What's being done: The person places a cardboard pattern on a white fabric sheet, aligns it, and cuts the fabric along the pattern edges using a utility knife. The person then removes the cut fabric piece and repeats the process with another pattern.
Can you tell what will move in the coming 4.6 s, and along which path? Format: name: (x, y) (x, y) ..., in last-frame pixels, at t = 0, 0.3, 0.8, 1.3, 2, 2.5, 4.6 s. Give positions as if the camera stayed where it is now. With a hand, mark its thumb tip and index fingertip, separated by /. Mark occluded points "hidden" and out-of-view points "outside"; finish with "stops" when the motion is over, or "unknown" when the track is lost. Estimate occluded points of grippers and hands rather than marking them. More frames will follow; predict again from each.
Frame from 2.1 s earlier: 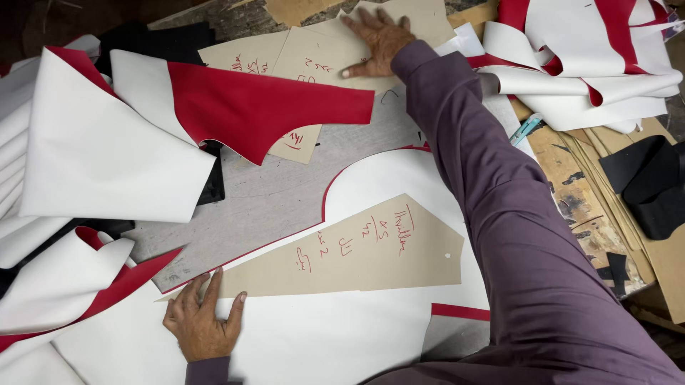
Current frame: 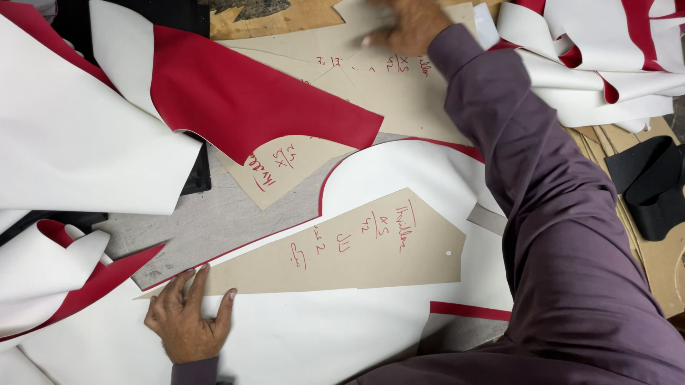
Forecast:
tapered beige cardboard pattern: (359, 251) (360, 252) (355, 256) (355, 256) (352, 258) (352, 258) (354, 274)
tapered cardboard pattern with ice cream print on back: hidden (396, 71) hidden hidden hidden hidden (585, 193)
red fabric piece with folded white end: (230, 91) (238, 97) (282, 77) (304, 69) (338, 57) (347, 48) hidden
small rectangular cardboard pattern: hidden hidden (297, 162) (297, 162) (299, 150) (309, 140) (216, 156)
wide beige cardboard pattern: (280, 163) (280, 163) (358, 110) (330, 104) (283, 94) (294, 71) (293, 129)
left hand: (232, 294)/(204, 271) (234, 297)/(205, 276) (231, 304)/(202, 283) (230, 305)/(199, 284) (291, 153)/(235, 113) (307, 172)/(255, 82) (310, 341)/(299, 270)

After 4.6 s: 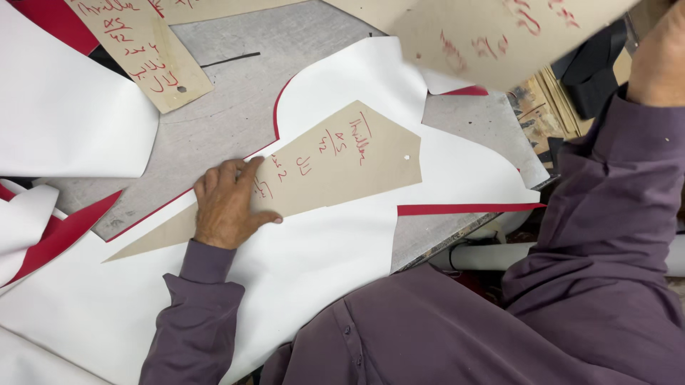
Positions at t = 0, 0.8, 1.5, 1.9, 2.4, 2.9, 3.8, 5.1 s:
tapered beige cardboard pattern: (316, 173) (283, 108) (192, 61) stops
tapered cardboard pattern with ice cream print on back: (492, 32) (557, 165) (329, 170) (324, 163) (323, 158) (335, 147) (344, 136) (340, 138)
large white fabric sheet with red underside: (300, 251) (300, 251) (300, 251) (302, 250) (301, 242) (313, 234) stops
left hand: (280, 223)/(257, 160) (224, 146)/(225, 133) (221, 279)/(226, 249) (220, 261)/(219, 236) (233, 259)/(222, 236) (252, 255)/(236, 228) (248, 245)/(238, 229) (240, 235)/(239, 224)
right hand: outside (583, 120)/(578, 108) (284, 188)/(255, 182) (455, 90)/(468, 63) (458, 81)/(465, 77) (399, 146)/(406, 115) (407, 140)/(453, 85) (408, 144)/(413, 112)

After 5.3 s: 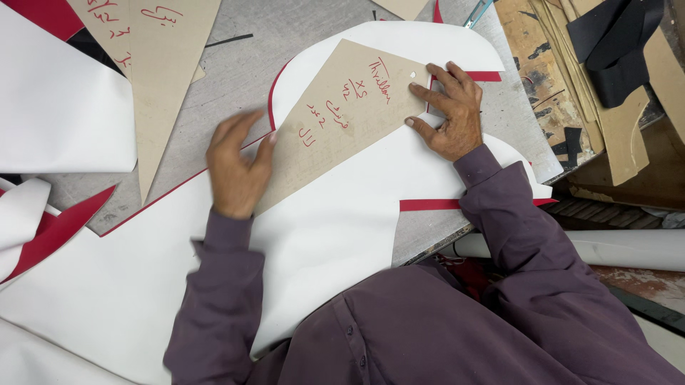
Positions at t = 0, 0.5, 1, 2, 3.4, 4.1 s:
tapered cardboard pattern with ice cream print on back: (332, 120) (346, 110) (348, 108) (332, 119) (339, 129) (345, 158)
large white fabric sheet with red underside: (305, 227) (320, 213) (323, 204) (306, 232) stops
left hand: (272, 139)/(260, 115) (338, 58)/(327, 33) (335, 52)/(341, 40) (231, 233)/(228, 227) (287, 241)/(257, 223) (194, 220)/(204, 215)
right hand: (406, 126)/(413, 90) (404, 113)/(413, 82) (402, 112)/(412, 80) (402, 120)/(443, 62) (418, 115)/(425, 88) (499, 143)/(455, 94)

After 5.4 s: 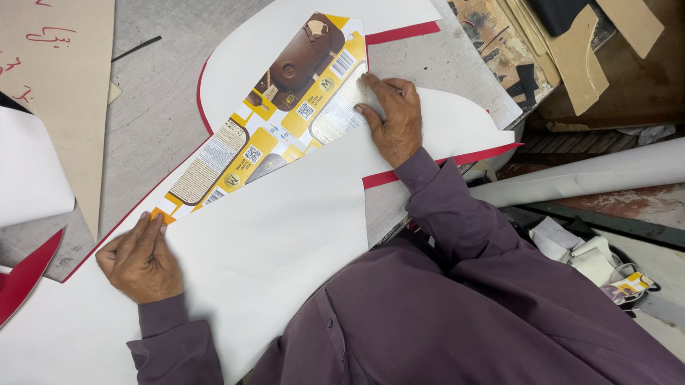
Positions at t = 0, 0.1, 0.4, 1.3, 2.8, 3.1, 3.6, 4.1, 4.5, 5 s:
tapered cardboard pattern with ice cream print on back: (280, 126) (281, 125) (280, 124) (274, 125) (283, 127) (280, 126) (291, 125) (275, 106) (272, 106) (268, 105)
large white fabric sheet with red underside: (273, 227) (273, 227) (273, 227) (273, 227) (273, 227) (273, 227) (273, 227) (273, 227) (219, 237) (215, 222)
left hand: (160, 228)/(158, 220) (161, 228)/(160, 220) (161, 227)/(161, 217) (198, 224)/(181, 210) (238, 228)/(201, 216) (239, 229)/(203, 217) (246, 221)/(208, 210) (362, 110)/(336, 31) (358, 108)/(331, 26) (357, 103)/(327, 22)
right hand: (357, 107)/(367, 77) (357, 106)/(364, 80) (363, 102)/(365, 82) (365, 104)/(364, 88) (366, 111)/(370, 96) (363, 120)/(410, 64) (368, 120)/(380, 82) (378, 103)/(378, 82) outside (348, 6)/outside

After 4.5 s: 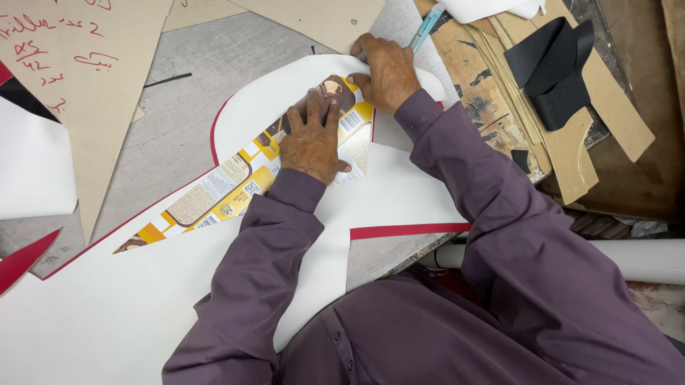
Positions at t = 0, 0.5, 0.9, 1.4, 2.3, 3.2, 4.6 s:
tapered cardboard pattern with ice cream print on back: (268, 160) (265, 159) (265, 160) (268, 159) (264, 162) (262, 173) (242, 171)
light blue utility knife: (427, 27) (427, 27) (428, 23) (426, 59) (348, 78) (399, 117) (352, 220)
left hand: (347, 175)/(335, 101) (347, 169)/(332, 96) (346, 169)/(345, 98) (346, 171)/(348, 99) (344, 170)/(342, 96) (342, 178)/(353, 103) (327, 185)/(333, 109)
right hand: (357, 79)/(358, 54) (351, 89)/(348, 81) (430, 42)/(406, 36) (411, 48)/(408, 48) (353, 77)/(346, 73) (397, 118)/(396, 105) (340, 220)/(345, 204)

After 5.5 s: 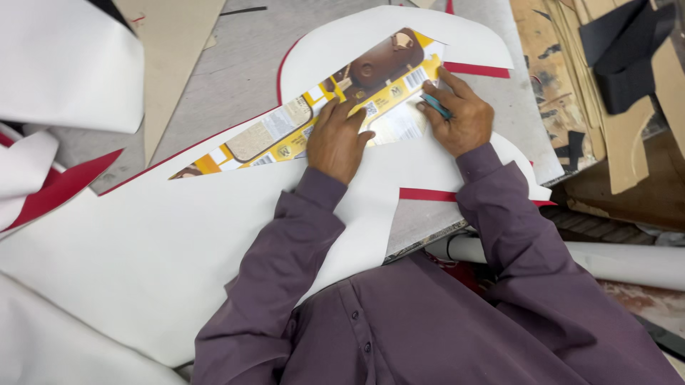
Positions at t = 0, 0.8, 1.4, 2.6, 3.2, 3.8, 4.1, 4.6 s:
tapered cardboard pattern with ice cream print on back: (326, 109) (330, 109) (326, 92) (333, 106) (337, 116) (333, 122) stops
light blue utility knife: (435, 105) (408, 61) (250, 109) (428, 0) (437, 90) stops
left hand: (371, 136)/(364, 109) (303, 153)/(289, 140) (298, 147)/(282, 141) (303, 151)/(282, 139) (300, 162)/(283, 145) (212, 195)/(207, 182) (213, 192)/(206, 181) (213, 188)/(202, 175)
right hand: (420, 108)/(427, 87) (413, 63)/(403, 54) (257, 111)/(245, 109) outside (424, 83)/(431, 67) (418, 90)/(429, 70) (420, 93)/(427, 71) (425, 93)/(427, 74)

